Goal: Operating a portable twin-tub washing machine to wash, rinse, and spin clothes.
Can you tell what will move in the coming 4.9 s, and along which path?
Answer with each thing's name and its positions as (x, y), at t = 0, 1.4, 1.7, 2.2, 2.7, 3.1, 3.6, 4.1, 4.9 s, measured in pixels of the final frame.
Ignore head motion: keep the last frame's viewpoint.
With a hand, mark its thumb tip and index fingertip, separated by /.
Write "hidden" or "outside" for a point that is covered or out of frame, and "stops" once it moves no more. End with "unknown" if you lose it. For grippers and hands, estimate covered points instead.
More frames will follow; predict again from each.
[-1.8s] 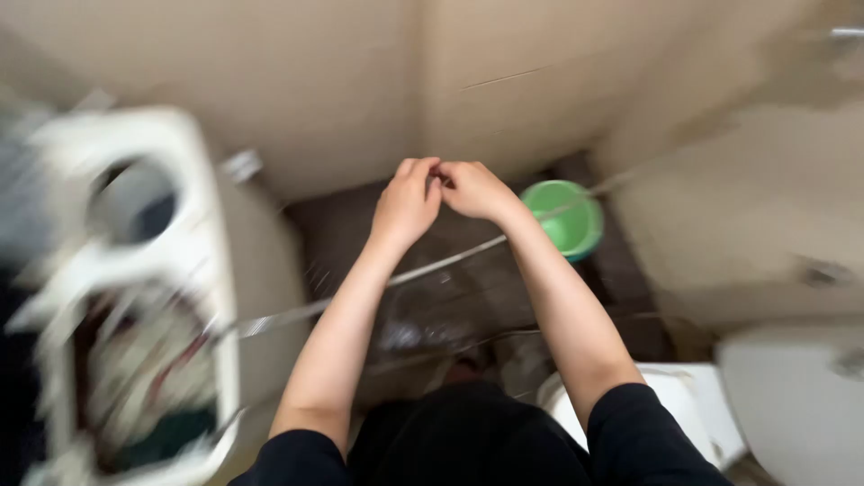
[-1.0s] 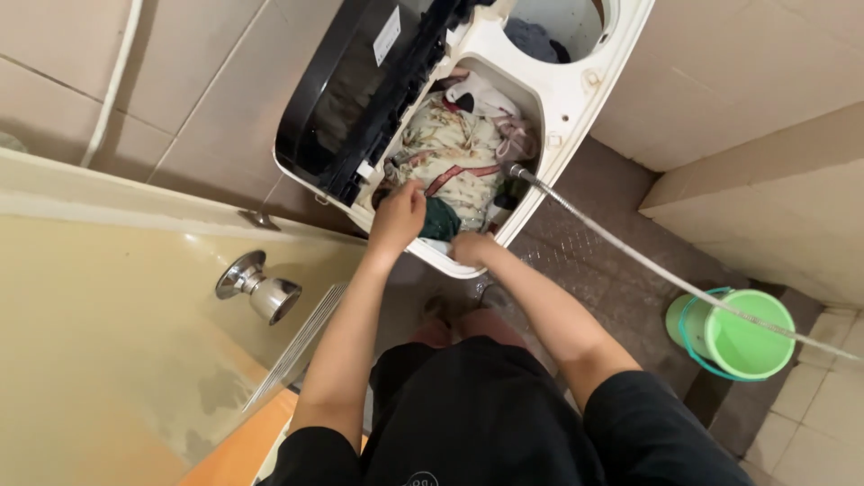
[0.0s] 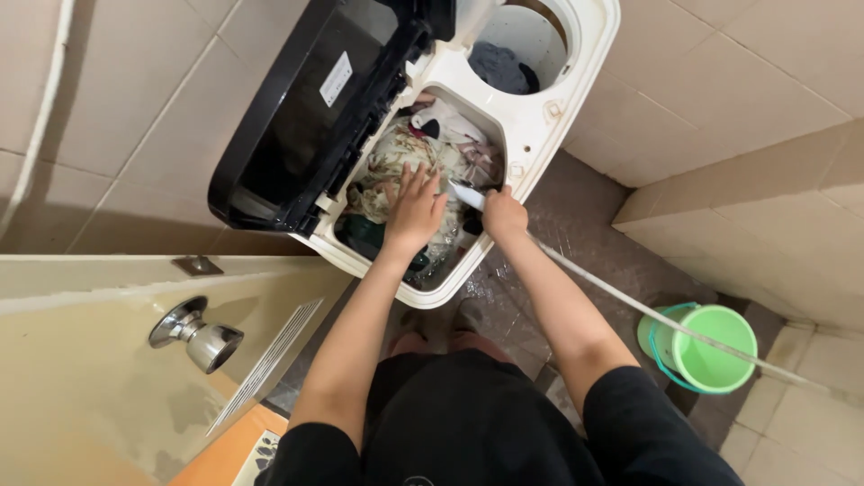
chrome shower head: (486, 192) outside outside outside outside outside outside outside outside
white bidet sprayer: (467, 196) outside outside outside outside outside hidden hidden hidden
left hand: (446, 193)/(438, 170) outside outside outside outside outside outside outside outside
right hand: (491, 204)/(492, 198) outside outside outside outside outside outside outside outside

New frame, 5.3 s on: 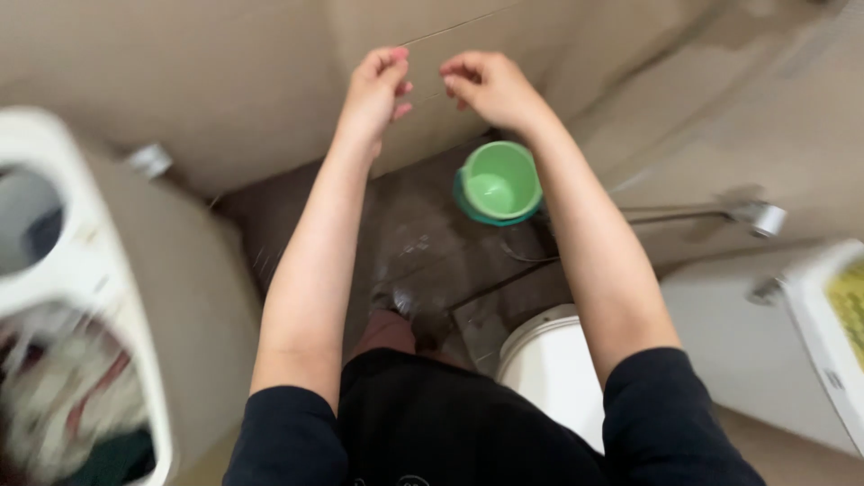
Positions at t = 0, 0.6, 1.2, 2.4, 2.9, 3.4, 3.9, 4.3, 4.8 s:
black wash tub lid: hidden outside outside (48, 386) (11, 422) stops
left hand: (406, 66)/(410, 58) outside outside (153, 391)/(108, 396) outside outside outside outside outside
right hand: (449, 81)/(442, 73) outside outside (123, 383)/(112, 378) outside outside outside outside outside

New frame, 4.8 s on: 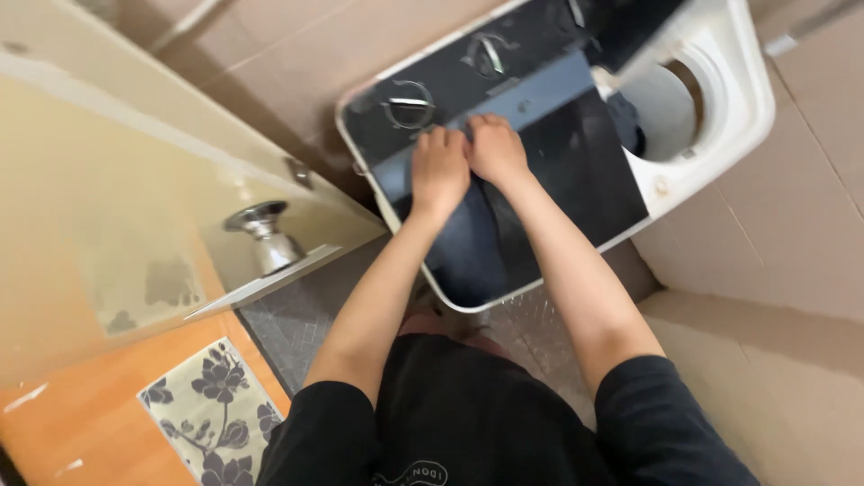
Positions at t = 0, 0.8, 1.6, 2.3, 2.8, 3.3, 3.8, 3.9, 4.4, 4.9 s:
black wash tub lid: (520, 200) (514, 180) (518, 97) (514, 73) (523, 74) stops
bundle of gray and plaid clothes: (626, 124) (626, 124) (626, 124) (626, 124) (626, 124) (639, 137) (658, 125) (685, 109) (721, 107) (514, 248)
left hand: (461, 149)/(459, 143) (579, 244)/(584, 236) (603, 73)/(615, 25) (719, 78)/(743, 40) (655, 131)/(657, 119) (638, 139)/(634, 134) (650, 122)/(648, 116) (648, 117)/(646, 109) (637, 145)/(630, 77) (476, 223)/(482, 223)
right hand: (463, 140)/(470, 124) (577, 244)/(579, 237) (662, 58)/(638, 29) (726, 68)/(709, 60) (706, 138)/(698, 134) (600, 149)/(588, 118) (655, 139)/(657, 132) (686, 130)/(691, 123) (745, 119)/(767, 121) (555, 242)/(557, 234)

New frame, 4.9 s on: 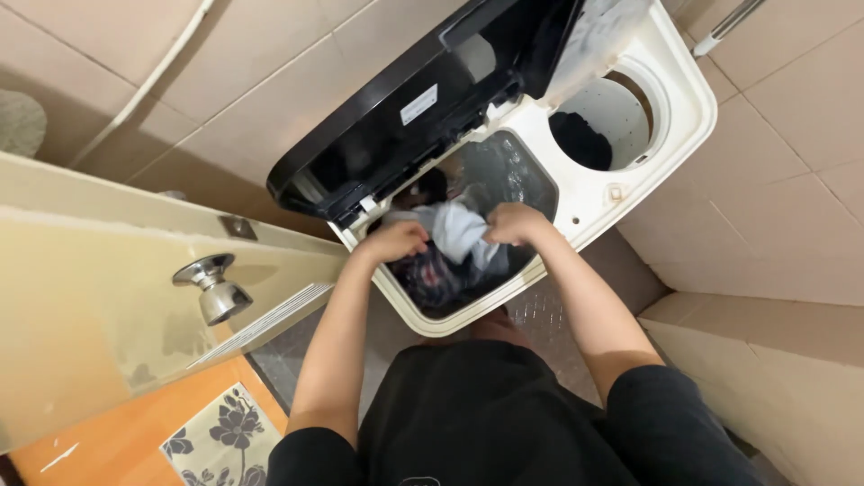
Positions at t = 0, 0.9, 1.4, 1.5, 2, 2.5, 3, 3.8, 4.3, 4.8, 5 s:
bundle of gray and plaid clothes: (441, 247) (517, 113) stops
black garment: (579, 139) (579, 139) (571, 144) (568, 148) (565, 165) (595, 121) (589, 113) (486, 191) (458, 244) stops
left hand: (418, 231)/(425, 231) (543, 165)/(540, 161) (578, 121)/(574, 120) (582, 127)/(573, 127) (587, 118)/(585, 112) (577, 125)/(574, 113) (579, 110)/(574, 116) (452, 178)/(456, 190) (434, 207)/(430, 208) (551, 143)/(548, 141) (560, 127)/(557, 124)
right hand: (487, 239)/(493, 233) (604, 167)/(605, 165) (587, 151)/(581, 148) (581, 147)/(573, 145) (543, 160)/(539, 160) (611, 124)/(597, 119) (611, 127)/(602, 97) (499, 176)/(489, 175) (486, 175)/(481, 173) (584, 139)/(580, 140) (589, 137)/(584, 136)

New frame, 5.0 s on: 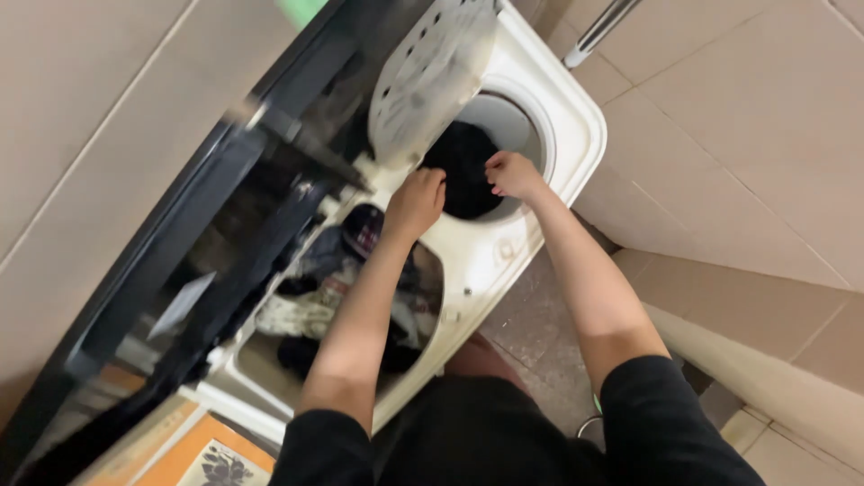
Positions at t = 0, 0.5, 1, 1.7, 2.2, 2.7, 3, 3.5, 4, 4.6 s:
black garment: (463, 169) (468, 170) (477, 159) (535, 175) (481, 163) (415, 224) (337, 287) (375, 290) (351, 226) (298, 332)
left hand: (442, 184)/(439, 176) (445, 174)/(441, 178) (451, 168)/(445, 157) (495, 181)/(490, 149) (434, 170)/(441, 125) (289, 267)/(287, 262) (234, 287)/(243, 268) (327, 278)/(326, 262) (331, 277)/(329, 263) (394, 222)/(393, 214)
right hand: (488, 168)/(484, 164) (455, 188)/(467, 140) (458, 154)/(457, 157) (585, 169)/(576, 151) (500, 206)/(550, 128) (437, 203)/(425, 190) (368, 300)/(372, 287) (417, 228)/(418, 220) (438, 196)/(435, 173) (406, 235)/(400, 226)

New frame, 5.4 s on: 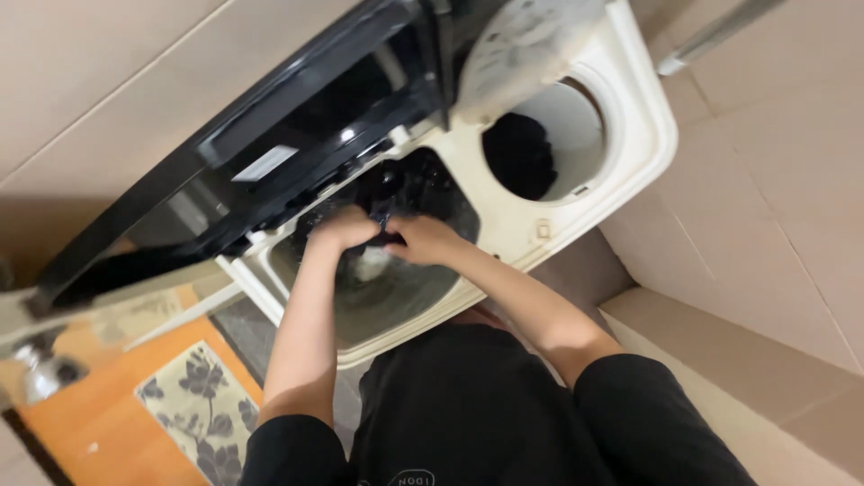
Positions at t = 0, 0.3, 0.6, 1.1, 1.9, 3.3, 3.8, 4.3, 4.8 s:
long black garment: (518, 154) (518, 154) (518, 154) (522, 152) (526, 163) (284, 297) (418, 247) (380, 244) (362, 221)
left hand: (373, 226)/(365, 224) (357, 247)/(347, 244) (453, 177)/(454, 170) (519, 146)/(512, 150) (530, 151)/(524, 153) (266, 279)/(252, 248) (358, 264)/(359, 245) (330, 236)/(330, 224) (333, 224)/(334, 215)
right hand: (387, 247)/(396, 230) (386, 229)/(391, 220) (480, 167)/(482, 165) (517, 166)/(515, 163) (533, 165)/(525, 171) (256, 281)/(238, 278) (492, 218)/(500, 178) (351, 220)/(361, 210) (398, 209)/(402, 204)

